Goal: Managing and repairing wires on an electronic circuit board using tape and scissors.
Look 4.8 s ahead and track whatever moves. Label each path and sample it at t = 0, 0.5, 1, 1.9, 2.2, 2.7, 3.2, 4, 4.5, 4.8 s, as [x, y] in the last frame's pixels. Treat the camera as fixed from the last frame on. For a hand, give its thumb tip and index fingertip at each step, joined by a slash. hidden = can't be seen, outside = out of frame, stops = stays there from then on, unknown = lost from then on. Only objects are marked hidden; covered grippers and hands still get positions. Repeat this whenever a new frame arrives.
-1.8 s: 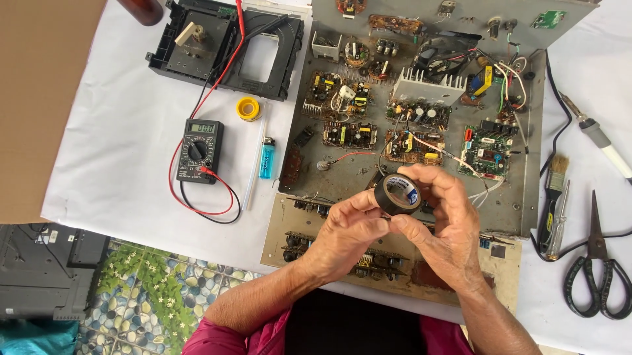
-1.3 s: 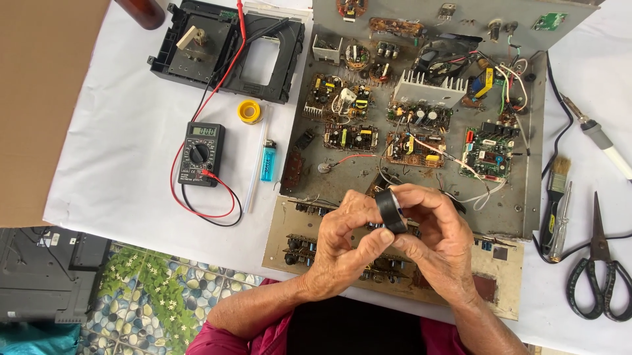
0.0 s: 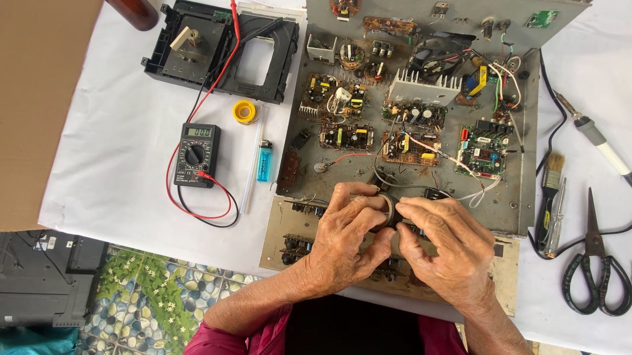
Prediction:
right hand: [404, 223]/[402, 207] [403, 213]/[399, 201] [406, 220]/[404, 200] [399, 221]/[398, 202] [405, 207]/[399, 200] [411, 212]/[402, 202] [409, 224]/[401, 200] [410, 217]/[408, 215] [408, 220]/[402, 211] [412, 213]/[407, 216]

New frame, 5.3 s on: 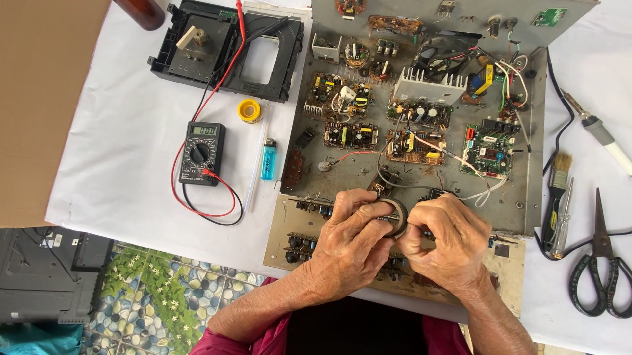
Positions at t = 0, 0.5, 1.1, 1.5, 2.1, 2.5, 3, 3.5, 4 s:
black electrical tape roll: [391, 218] [388, 217] [392, 219] [380, 232] [369, 232] [366, 211] [364, 212] [363, 208] [356, 198]
left hand: [388, 239]/[391, 230] [386, 239]/[387, 231] [387, 243]/[387, 231] [371, 256]/[371, 245] [358, 254]/[357, 247] [357, 236]/[360, 223] [359, 237]/[361, 223] [361, 233]/[361, 220] [352, 222]/[352, 212]
right hand: [417, 220]/[415, 222] [415, 226]/[416, 214] [412, 222]/[417, 220] [413, 226]/[418, 224] [416, 217]/[423, 220] [404, 222]/[408, 217] [398, 225]/[397, 215] [393, 222]/[397, 213] [394, 228]/[394, 219]

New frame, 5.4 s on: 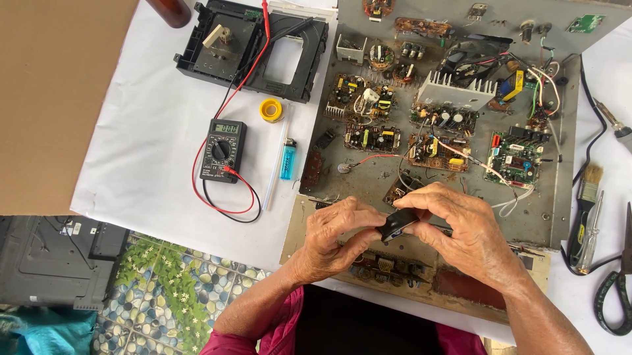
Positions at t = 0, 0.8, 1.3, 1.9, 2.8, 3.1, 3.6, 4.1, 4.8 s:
black electrical tape roll: [398, 224] [390, 238] [387, 241] [385, 241] [393, 245] [381, 252] [292, 218] [282, 203] [351, 174]
left hand: [378, 235]/[380, 223] [371, 234]/[376, 235] [368, 226]/[373, 227] [369, 217]/[373, 220] [372, 246]/[370, 248] [355, 246]/[356, 248] [273, 215]/[274, 221] [267, 189]/[267, 193] [336, 151]/[337, 166]
right hand: [406, 234]/[401, 206] [399, 230]/[396, 209] [395, 233]/[390, 214] [394, 237]/[388, 216] [401, 241]/[383, 226] [392, 243]/[369, 229] [387, 209]/[375, 192] [354, 190]/[346, 181] outside

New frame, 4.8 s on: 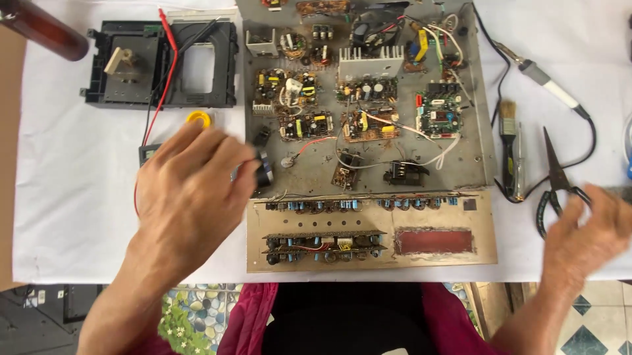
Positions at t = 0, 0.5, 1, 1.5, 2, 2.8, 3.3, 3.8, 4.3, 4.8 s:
black electrical tape roll: [263, 170] [338, 142] [323, 131] [326, 131] [316, 128] [302, 134] [284, 137] [264, 142] [228, 150] [221, 156]
black-handled scissors: [560, 187] [560, 187] [560, 187] [564, 207] [508, 193] [380, 162] [346, 138] [314, 132] [284, 134] [271, 136]
left hand: [241, 152]/[244, 166] [332, 106]/[324, 115] [314, 97]/[311, 108] [313, 101]/[307, 108] [307, 98]/[308, 109] [288, 96]/[288, 106] [281, 100]/[277, 108] [255, 102]/[251, 116] [223, 116]/[220, 125] [209, 129]/[205, 132]
right hand: [585, 197]/[586, 185] [571, 224]/[588, 215] [568, 223]/[584, 215] [570, 234]/[573, 237] [553, 235]/[568, 228] [414, 187]/[428, 114] [382, 163]/[377, 98] [347, 157]/[338, 98] [298, 153]/[294, 104] [293, 156]/[275, 106]

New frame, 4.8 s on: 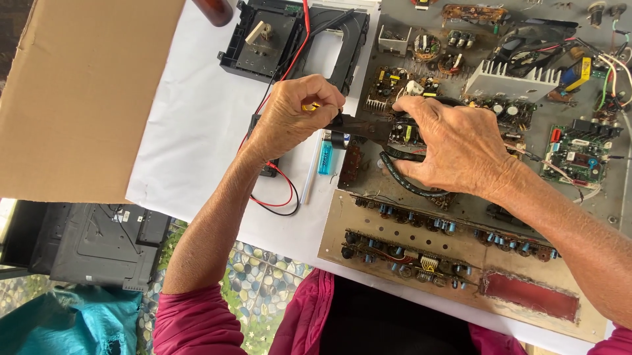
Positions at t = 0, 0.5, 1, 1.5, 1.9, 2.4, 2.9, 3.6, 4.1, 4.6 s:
black electrical tape roll: [337, 139] [338, 142] [337, 143] [337, 145] [338, 146] [326, 141] [325, 137] [329, 112] [333, 108] [333, 108]
black-handled scissors: [385, 132] [383, 133] [381, 134] [381, 135] [381, 137] [373, 134] [369, 130] [407, 152] outside outside
short piece of black tape: hidden hidden hidden hidden hidden hidden hidden [326, 95] [406, 148] [454, 184]
left hand: [334, 111]/[331, 113] [334, 115]/[331, 116] [335, 115]/[332, 116] [334, 117]/[331, 118] [332, 117]/[332, 118] [328, 113]/[332, 109] [323, 110]/[325, 108] [321, 101]/[318, 99] [395, 149]/[395, 144] [444, 183]/[447, 179]
right hand: [400, 158]/[401, 103] [396, 156]/[399, 105] [397, 156]/[397, 106] [398, 156]/[397, 108] [395, 161]/[394, 112] [387, 157]/[385, 108] [387, 152]/[384, 106] [412, 174]/[424, 115] outside outside

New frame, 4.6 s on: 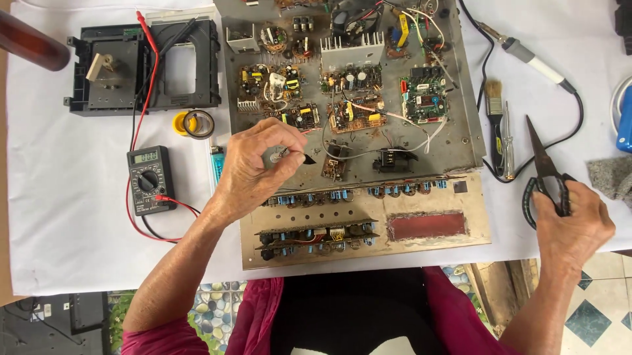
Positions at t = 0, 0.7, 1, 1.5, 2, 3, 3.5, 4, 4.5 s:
black-handled scissors: [548, 176] [540, 160] [522, 162] stops
short piece of black tape: [308, 159] [341, 167] [349, 171] [341, 176] [346, 181] [367, 143] [344, 157] [335, 152] [337, 172]
left hand: [302, 161]/[300, 157] [335, 166]/[333, 164] [339, 169]/[342, 168] [333, 170]/[338, 177] [338, 173]/[345, 168] [315, 166]/[317, 153] [341, 166]/[336, 151] [321, 150]/[325, 157] [324, 169]/[327, 166]
right hand: [546, 196]/[568, 185] [549, 175]/[564, 166] [440, 171]/[447, 166] [354, 173]/[346, 176] [356, 177]/[351, 181] [378, 146]/[374, 139] [359, 163]/[355, 157] [362, 170]/[350, 152] [363, 160]/[361, 165]

